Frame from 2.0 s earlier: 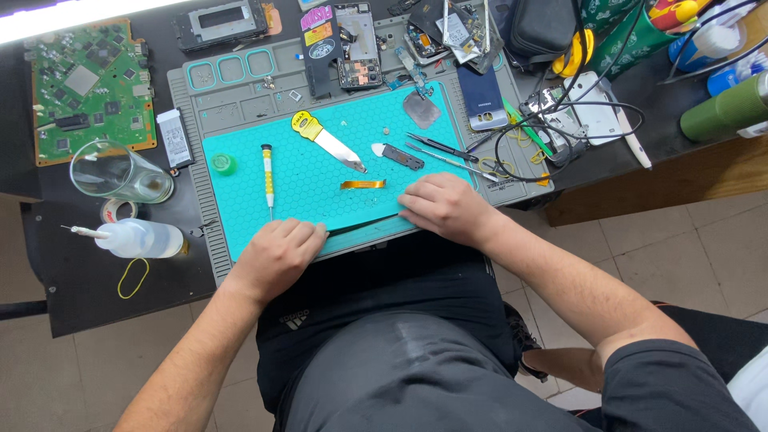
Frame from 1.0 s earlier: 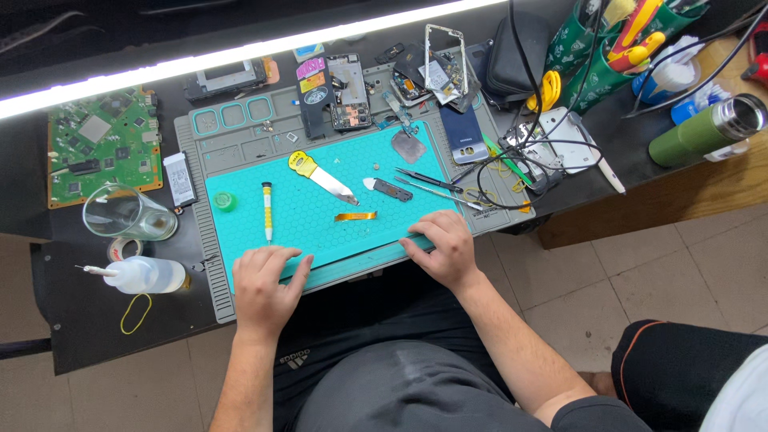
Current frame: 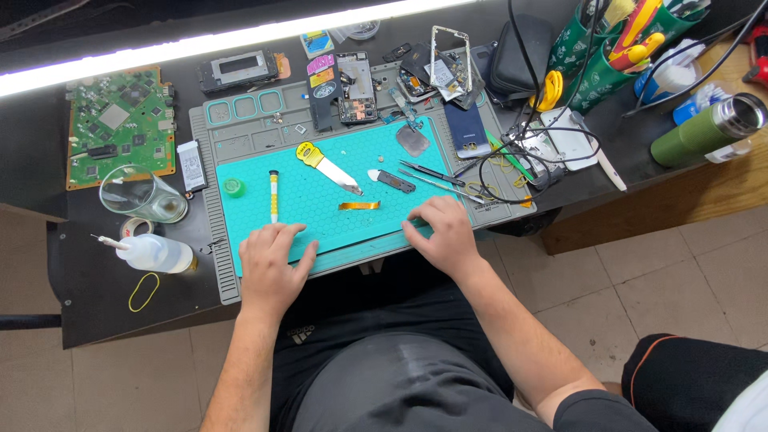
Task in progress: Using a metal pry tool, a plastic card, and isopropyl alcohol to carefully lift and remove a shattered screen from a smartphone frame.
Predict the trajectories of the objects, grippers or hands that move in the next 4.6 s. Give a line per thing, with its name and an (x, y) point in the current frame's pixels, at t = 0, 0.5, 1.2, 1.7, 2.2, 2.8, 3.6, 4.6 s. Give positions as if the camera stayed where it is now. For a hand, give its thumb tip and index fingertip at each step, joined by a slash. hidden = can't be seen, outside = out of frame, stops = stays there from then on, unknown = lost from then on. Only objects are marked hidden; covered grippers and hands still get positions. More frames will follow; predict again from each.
left hand: (312, 242)/(302, 229) (308, 236)/(302, 220) (307, 238)/(299, 225) (313, 249)/(302, 232) (331, 235)/(313, 216) (332, 215)/(319, 203) (337, 213)/(324, 199) (328, 215)/(324, 209)
right hand: (402, 220)/(410, 219) (384, 202)/(404, 203) (388, 216)/(407, 208) (390, 227)/(407, 215) (396, 194)/(410, 198) (394, 205)/(411, 209) (388, 210)/(415, 212) (377, 204)/(402, 209)

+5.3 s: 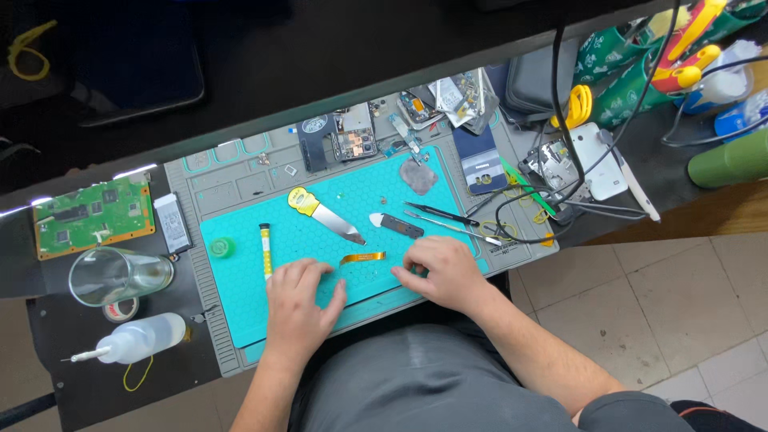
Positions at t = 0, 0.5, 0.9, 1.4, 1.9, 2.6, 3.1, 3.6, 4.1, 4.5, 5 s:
left hand: (341, 284)/(331, 273) (342, 285)/(331, 264) (344, 287)/(334, 269) (350, 295)/(335, 278) (349, 294)/(336, 279) (352, 294)/(339, 282) (350, 297)/(337, 286) (350, 297)/(337, 285) (351, 302)/(338, 289) (352, 302)/(337, 288) (351, 285)/(335, 266)
right hand: (394, 270)/(414, 274) (393, 267)/(414, 272) (396, 272)/(415, 275) (401, 275)/(421, 280) (403, 274)/(424, 279) (398, 277)/(415, 280) (395, 285)/(412, 280) (395, 285)/(413, 280) (397, 293)/(412, 284) (398, 295)/(410, 285) (391, 268)/(396, 257)

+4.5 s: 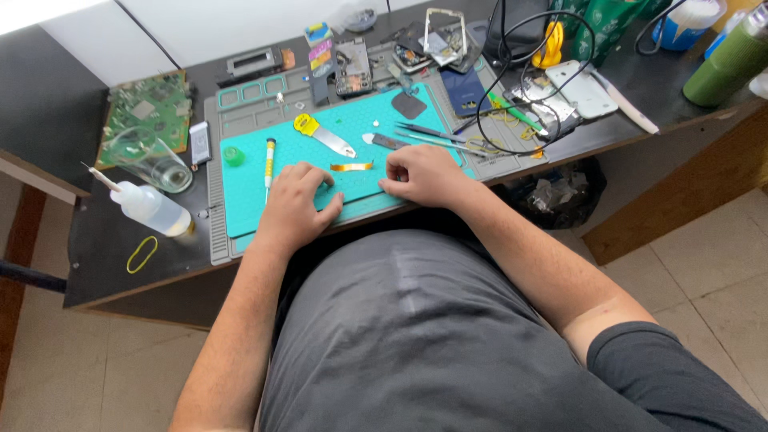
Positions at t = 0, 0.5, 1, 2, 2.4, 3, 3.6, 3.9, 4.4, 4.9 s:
orange flex cable: (352, 167) (352, 167) (355, 166) (356, 159) (357, 159) (359, 160) (357, 169) (360, 168) (321, 129) (323, 145)
left hand: (341, 195)/(329, 183) (341, 180)/(328, 161) (340, 173)/(339, 169) (339, 169)/(340, 165) (338, 172)/(343, 162) (340, 171)/(342, 168) (341, 175)/(338, 170) (340, 176)/(339, 170) (325, 170)/(309, 140) (325, 174)/(308, 145)
right hand: (382, 184)/(395, 179) (374, 151)/(380, 145) (371, 164)/(373, 161) (374, 156)/(374, 151) (375, 157)/(374, 154) (373, 154)/(374, 153) (373, 164)/(372, 156) (373, 160)/(372, 154) (376, 159)/(375, 154) (376, 159)/(378, 157)

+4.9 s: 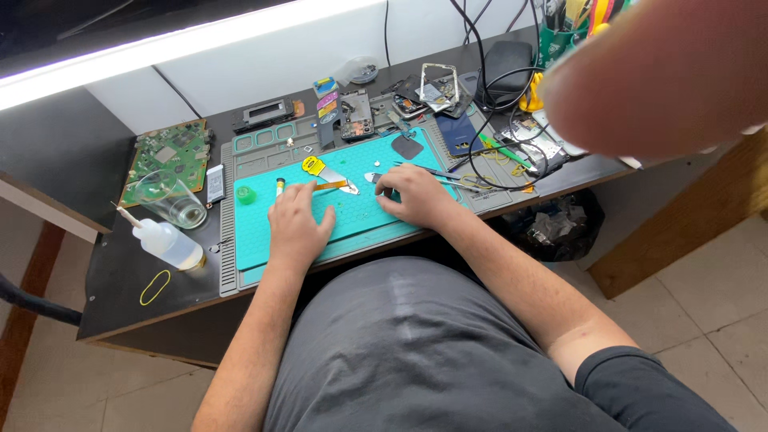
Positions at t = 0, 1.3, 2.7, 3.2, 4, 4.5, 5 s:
small narrow circuit board: (400, 122) (386, 129) (351, 196) stops
left hand: (331, 211)/(316, 185) (331, 204)/(325, 188) (340, 204)/(338, 199) (342, 205)/(337, 194) (340, 206)/(339, 194) (339, 204)/(336, 196) (337, 202)/(335, 205)
right hand: (379, 197)/(381, 195) (396, 139)/(398, 125) (374, 194)/(368, 190) (375, 193)/(371, 193) (374, 189)/(370, 190) (373, 191)/(368, 183) (374, 189)/(370, 190)

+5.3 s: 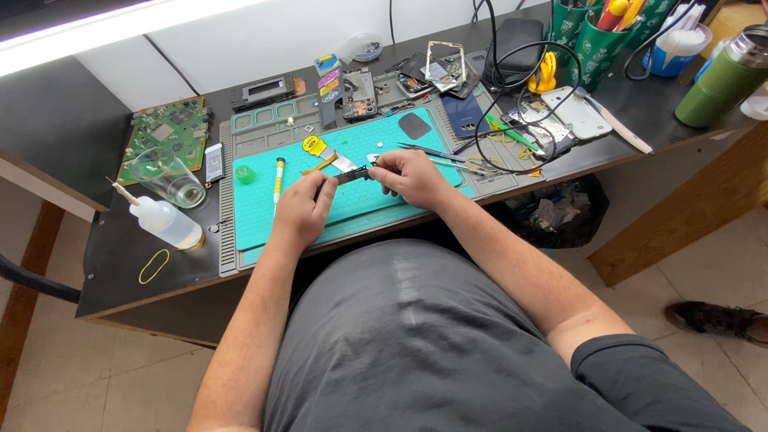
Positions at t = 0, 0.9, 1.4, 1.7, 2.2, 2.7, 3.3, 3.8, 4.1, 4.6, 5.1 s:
orange flex cable: (324, 163) (326, 162) (322, 165) (322, 164) (323, 163) (338, 157) hidden hidden hidden hidden hidden
small narrow circuit board: (353, 175) (354, 179) (352, 179) (352, 179) (353, 178) (358, 171) (369, 142) (351, 159) (360, 158) (367, 148) (354, 143)
left hand: (336, 180)/(329, 196) (346, 193)/(336, 184) (344, 189)/(341, 183) (343, 188)/(340, 183) (342, 186)/(341, 184) (349, 181)/(345, 171) (362, 146)/(359, 152) (346, 182)/(343, 181) (352, 180)/(348, 181) (362, 154)/(362, 157) (349, 139)/(353, 146)
right hand: (373, 171)/(373, 180) (378, 170)/(378, 184) (376, 171)/(377, 184) (375, 168)/(376, 184) (373, 165)/(377, 184) (378, 167)/(382, 175) (382, 135)/(388, 141) (375, 134)/(378, 137) (381, 134)/(385, 142) (379, 135)/(381, 140) (550, 135)/(553, 138)

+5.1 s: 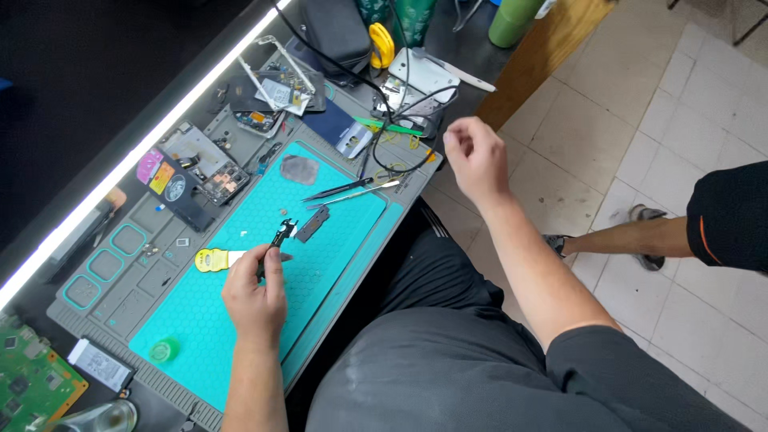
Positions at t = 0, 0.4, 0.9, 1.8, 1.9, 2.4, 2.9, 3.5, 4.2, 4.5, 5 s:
small narrow circuit board: (276, 241) (273, 238) (283, 234) (285, 234) (286, 230) (272, 232) (244, 240) (244, 240) (244, 240) hidden hidden
black smartphone: (409, 108) (404, 104) (420, 109) (466, 61) (512, 58) (334, 257) (213, 229) (205, 239) (194, 258) (190, 257) (199, 247)
left hand: (274, 247)/(279, 247) (269, 249)/(274, 250) (274, 250)/(278, 250) (277, 249)/(278, 237) (275, 246)/(275, 231) (253, 280)/(273, 229) (179, 264)/(171, 252) (220, 266)/(149, 246) (178, 275)/(149, 252) (165, 277)/(144, 248) (182, 258)/(170, 255)
right hand: (443, 135)/(445, 135) (413, 107)/(410, 108) (431, 115)/(444, 94) (494, 62)/(493, 57) (528, 68)/(531, 65) (373, 262)/(369, 263) (236, 205)/(209, 163) (218, 212)/(190, 185) (205, 245)/(192, 233) (208, 255)/(192, 236) (212, 209)/(222, 234)

